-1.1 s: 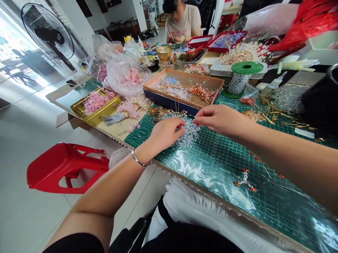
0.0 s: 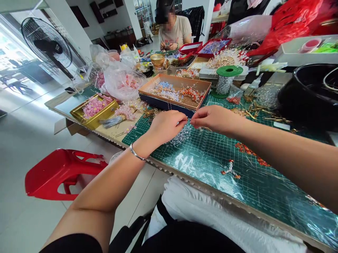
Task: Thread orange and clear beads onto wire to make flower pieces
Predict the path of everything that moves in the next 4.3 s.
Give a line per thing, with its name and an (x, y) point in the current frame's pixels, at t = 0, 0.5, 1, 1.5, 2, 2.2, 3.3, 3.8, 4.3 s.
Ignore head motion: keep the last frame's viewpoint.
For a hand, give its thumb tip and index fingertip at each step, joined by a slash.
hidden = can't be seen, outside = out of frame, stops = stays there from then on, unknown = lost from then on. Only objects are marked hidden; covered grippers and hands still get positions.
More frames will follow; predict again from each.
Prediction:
thin wire strand with clear beads: (192, 123) (236, 169) outside outside outside outside outside outside outside
left hand: (185, 121)/(185, 123) (177, 124)/(179, 121) outside outside outside outside outside outside outside

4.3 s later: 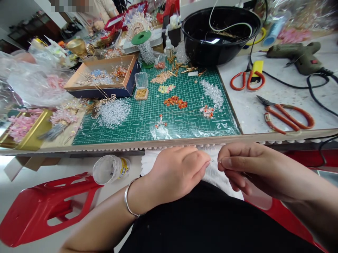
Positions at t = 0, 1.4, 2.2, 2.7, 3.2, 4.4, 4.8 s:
thin wire strand with clear beads: (214, 162) (195, 155) (201, 172) (198, 159) (195, 156) (197, 152) (198, 153)
left hand: (206, 163)/(207, 166) (195, 156)/(201, 153) (207, 164)/(205, 153) (197, 161)/(198, 164) (195, 157)/(193, 161) (190, 153)/(196, 146) (188, 151)/(197, 145)
right hand: (218, 161)/(222, 172) (216, 156)/(216, 163) (205, 155)/(208, 163) (207, 161)/(211, 169) (233, 123)/(220, 132) (208, 153)/(214, 161) (210, 152)/(217, 158)

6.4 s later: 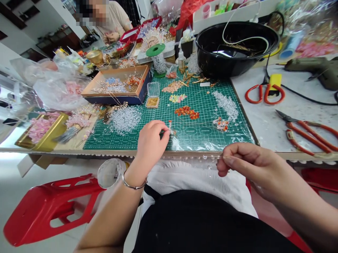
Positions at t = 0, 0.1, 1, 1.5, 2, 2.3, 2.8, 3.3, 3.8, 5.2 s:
thin wire strand with clear beads: (214, 161) (213, 162) (221, 185) (219, 178) (231, 179) (232, 180) (231, 184) (232, 187) (222, 201) (237, 222)
three-pronged orange and clear bead sprig: (171, 131) (167, 124) (239, 179) (233, 174) (236, 170) (237, 171) (240, 176) (240, 180) (239, 193) (248, 193)
left hand: (166, 131)/(168, 133) (165, 127)/(166, 128) (237, 185)/(235, 184) (235, 178)/(236, 185) (248, 181)/(235, 184) (244, 183)/(234, 184) (235, 184)/(233, 190) (239, 189)/(233, 192) (232, 177)/(239, 195) (246, 190)/(245, 196)
right hand: (224, 157)/(226, 168) (223, 158)/(224, 168) (244, 188)/(248, 202) (239, 185)/(241, 194) (241, 185)/(242, 194) (239, 186)/(238, 191) (232, 183)/(225, 162) (229, 187)/(245, 204) (241, 197)/(255, 215) (242, 186)/(250, 201)

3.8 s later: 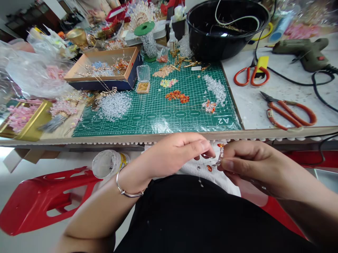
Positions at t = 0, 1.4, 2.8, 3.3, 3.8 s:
thin wire strand with clear beads: (203, 167) (213, 182) (196, 161) (203, 183) (212, 190)
three-pronged orange and clear bead sprig: (218, 160) (225, 159) (218, 161) (218, 175) (215, 165)
left hand: (211, 145)/(217, 160) (221, 152)/(221, 160) (214, 144)/(196, 115) (197, 141)/(200, 145) (208, 148)/(210, 148)
right hand: (219, 162)/(231, 177) (220, 152)/(227, 167) (222, 159)/(224, 175) (220, 171)/(224, 188) (217, 165)/(230, 186)

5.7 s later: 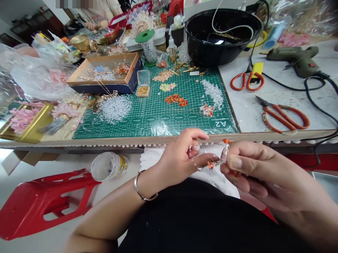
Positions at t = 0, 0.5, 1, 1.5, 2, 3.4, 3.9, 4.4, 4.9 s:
thin wire strand with clear beads: (202, 167) (205, 206) (210, 192) (205, 182) (198, 192) (195, 150) (198, 148) (191, 151) (192, 153)
three-pronged orange and clear bead sprig: hidden (207, 178) (219, 176) (216, 173) (208, 174) (205, 147) (203, 144) (204, 146) (207, 148)
left hand: (217, 158)/(206, 138) (212, 159)/(204, 158) (213, 158)/(214, 166) unknown

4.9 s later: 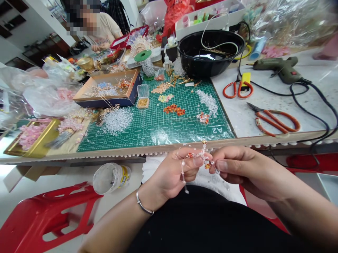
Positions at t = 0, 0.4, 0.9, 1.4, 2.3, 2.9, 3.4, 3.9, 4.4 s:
thin wire strand with clear beads: (190, 160) (196, 176) (191, 174) (200, 167) (205, 168) (198, 160) (201, 157) hidden hidden
three-pronged orange and clear bead sprig: (203, 155) (209, 163) (202, 162) (197, 158) (200, 157) (200, 155) (205, 160) (206, 158) (204, 155)
left hand: (209, 159)/(209, 164) (216, 170)/(214, 172) (206, 164)/(206, 169) (197, 160)/(197, 164) (198, 156)/(199, 159) (200, 150)/(198, 160) (202, 157)/(202, 162) (202, 150)/(198, 160) (206, 152)/(198, 162)
right hand: (214, 163)/(215, 174) (202, 176)/(212, 183) (202, 173)/(209, 188) (208, 157)/(202, 153) (201, 155)/(200, 157) (198, 162)/(191, 154) (203, 165)/(200, 159) (197, 166)/(193, 157) (196, 163)/(193, 158)

